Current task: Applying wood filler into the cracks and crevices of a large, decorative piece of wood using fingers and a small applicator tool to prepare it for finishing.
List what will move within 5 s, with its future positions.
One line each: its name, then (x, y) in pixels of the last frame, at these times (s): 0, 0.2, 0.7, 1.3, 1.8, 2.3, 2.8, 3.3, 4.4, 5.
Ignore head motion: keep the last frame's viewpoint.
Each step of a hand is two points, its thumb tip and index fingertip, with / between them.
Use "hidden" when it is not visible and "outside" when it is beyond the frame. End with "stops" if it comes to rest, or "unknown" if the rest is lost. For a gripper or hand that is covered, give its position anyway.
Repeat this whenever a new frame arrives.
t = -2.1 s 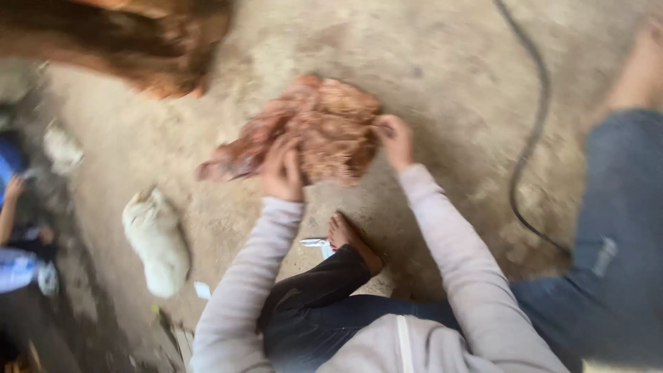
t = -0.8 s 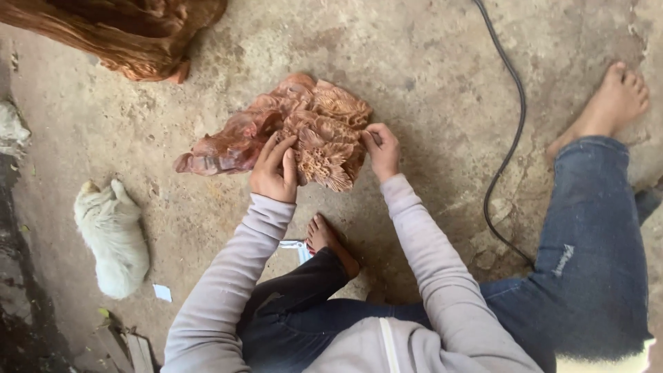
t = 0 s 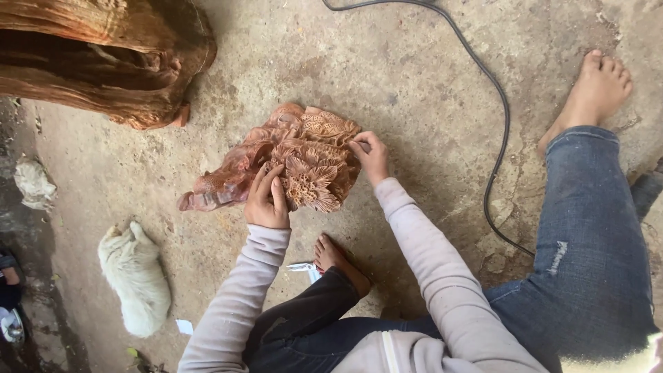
small reddish carved wood sculpture: (282, 159) (284, 157) (290, 154) (286, 160) (263, 175) (258, 189) (262, 197) (261, 198) (263, 198) (264, 193)
small folded piece of sandpaper: (356, 145) (366, 148) (365, 153) (368, 161) hidden hidden hidden hidden hidden hidden
left hand: (277, 181)/(284, 169) (277, 180)/(284, 168) (276, 180)/(283, 167) (281, 181)/(287, 169) (294, 181)/(293, 170) (292, 188)/(293, 176) (292, 193)/(294, 179) (290, 195)/(293, 180) (290, 193)/(292, 180) (291, 189)/(294, 175)
right hand: (348, 143)/(352, 141) (359, 146)/(365, 144) (358, 151)/(360, 148) (365, 158)/(371, 159) (373, 162)/(377, 158) (371, 160)/(373, 155) (377, 165)/(373, 158) (368, 170)/(372, 170) (367, 166)/(374, 162) (368, 161)/(373, 161)

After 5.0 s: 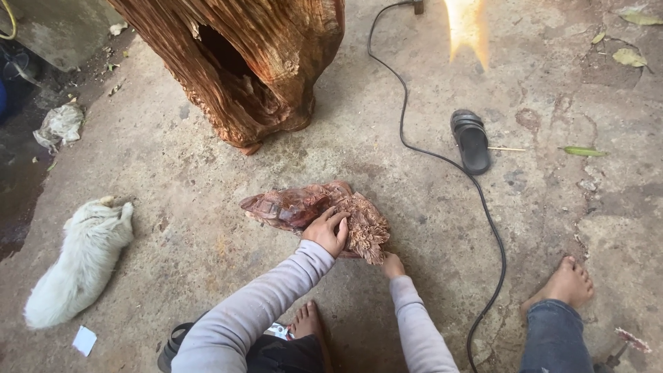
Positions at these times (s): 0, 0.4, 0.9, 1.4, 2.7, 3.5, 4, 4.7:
right hand: (378, 251)/(379, 257) (379, 252)/(379, 256) (381, 254)/(380, 257) (383, 266)/(382, 264) (384, 266)/(384, 271) (384, 262)/(382, 268) (380, 263)/(381, 268) (377, 265)/(378, 270)

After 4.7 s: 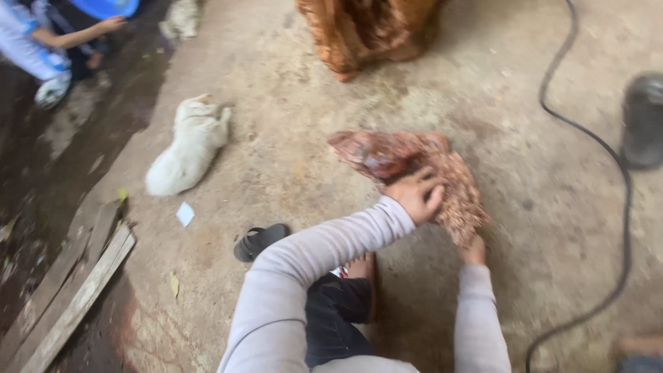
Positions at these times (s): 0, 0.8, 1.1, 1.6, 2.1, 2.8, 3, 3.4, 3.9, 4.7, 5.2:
small reddish carved wood sculpture: (412, 172) (447, 178) (455, 177) (462, 180) (463, 180) (422, 172) (421, 173) (423, 173) (422, 174) (430, 174) (446, 171)
small folded piece of sandpaper: hidden (462, 238) (486, 230) (493, 228) (487, 224) (487, 229) (492, 228) (490, 230) (489, 228) (486, 230) (477, 226)
left hand: (439, 189)/(442, 180) (440, 191)/(451, 188) (440, 188)/(451, 185) (443, 189)/(455, 186) (446, 190)/(457, 187) (447, 189)/(452, 181) (446, 190)/(452, 181) (446, 191)/(452, 182) (444, 191)/(452, 184) (441, 193)/(448, 187) (443, 189)/(454, 185)
right hand: (460, 233)/(459, 238) (463, 235)/(459, 235) (498, 236)/(488, 232) (495, 230)/(498, 225) (480, 220)/(487, 219) (479, 222)/(486, 218) (484, 217)/(489, 215) (482, 219)/(487, 214) (484, 218)/(487, 215) (477, 225)/(484, 218) (471, 222)/(476, 219)

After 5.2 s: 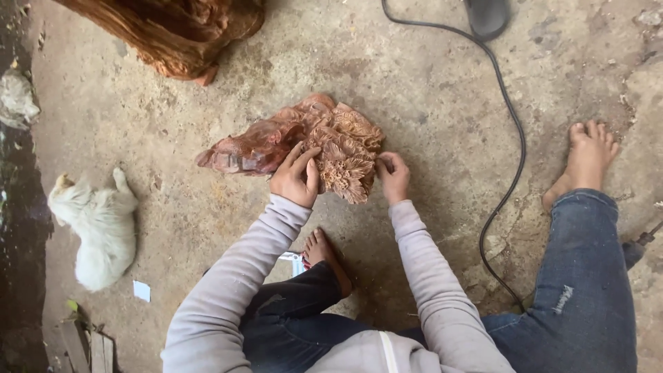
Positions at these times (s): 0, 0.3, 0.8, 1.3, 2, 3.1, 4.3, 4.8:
small reddish carved wood sculpture: (304, 145) (304, 142) (315, 134) stops
small folded piece of sandpaper: (382, 163) (382, 160) (382, 149) (382, 150) (391, 151) (385, 144) (380, 139) (382, 148)
right hand: (376, 161)/(378, 157) (379, 155)/(380, 152) (373, 146)/(377, 144) (377, 149)/(378, 145) (388, 148)/(389, 147) (379, 140)/(379, 139) (374, 138)/(373, 136) (380, 143)/(382, 144)

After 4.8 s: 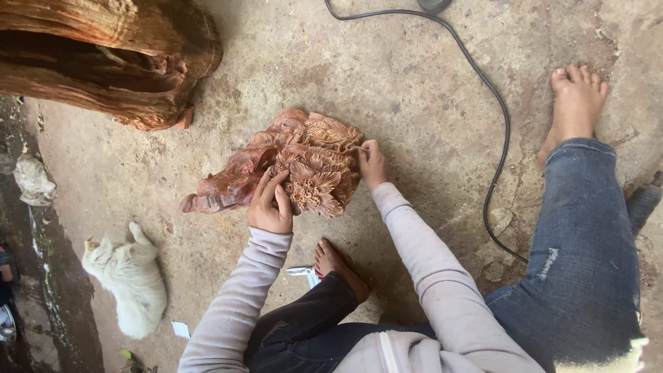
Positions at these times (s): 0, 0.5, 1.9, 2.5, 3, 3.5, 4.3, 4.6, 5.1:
small reddish carved wood sculpture: (284, 165) (280, 168) (279, 169) (277, 169) (278, 171) (276, 169) (265, 181) (272, 185) (288, 196)
small folded piece of sandpaper: (363, 150) (358, 160) (357, 162) (357, 165) (362, 163) (359, 162) (378, 164) (388, 172) (333, 234)
left hand: (278, 189)/(287, 176) (275, 191)/(285, 177) (274, 192)/(284, 178) (275, 191)/(284, 177) (275, 193)/(284, 179) (275, 191)/(284, 177) (285, 180)/(289, 169) (285, 183)/(272, 161) (241, 207)/(216, 190)
right hand: (359, 146)/(361, 147) (350, 157)/(354, 156) (354, 162)/(353, 159) (351, 164)/(348, 161) (355, 162)/(355, 159) (352, 160)/(353, 158) (373, 163)/(376, 160) (382, 171)/(387, 165) (324, 230)/(329, 231)

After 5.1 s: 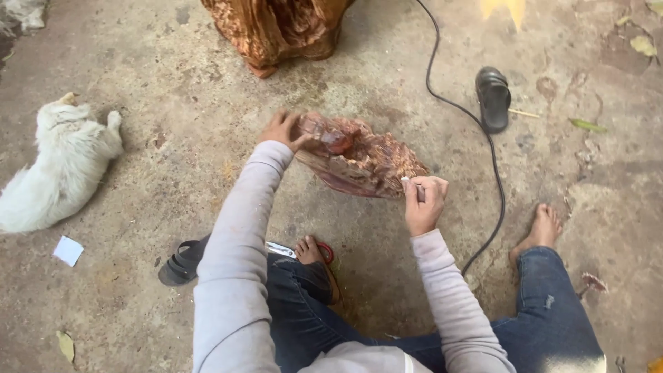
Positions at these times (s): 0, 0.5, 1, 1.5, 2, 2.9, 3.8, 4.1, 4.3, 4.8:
small reddish carved wood sculpture: (355, 155) (357, 155) (395, 153) (400, 142) (392, 141) (389, 148) (393, 151) (399, 151) (404, 152) (389, 188)
small folded piece of sandpaper: (412, 186) (410, 169) (472, 132) (393, 168) (391, 169) (384, 178) (392, 189) (395, 182) (401, 186) (413, 194)
left hand: (314, 138)/(302, 113) (325, 135)/(304, 129) (364, 192)/(348, 165) (384, 179)/(368, 159) (386, 197)/(365, 159) (379, 179)/(365, 159) (382, 181)/(369, 160) (384, 180)/(370, 161) (387, 183)/(375, 163) outside
right hand: (407, 181)/(411, 183) (407, 164)/(415, 162) (472, 128)/(470, 134) (388, 164)/(394, 166) (394, 168)/(394, 167) (384, 185)/(383, 180) (381, 188)/(397, 173) (388, 194)/(406, 175) (406, 197)/(410, 178) (411, 206)/(418, 183)

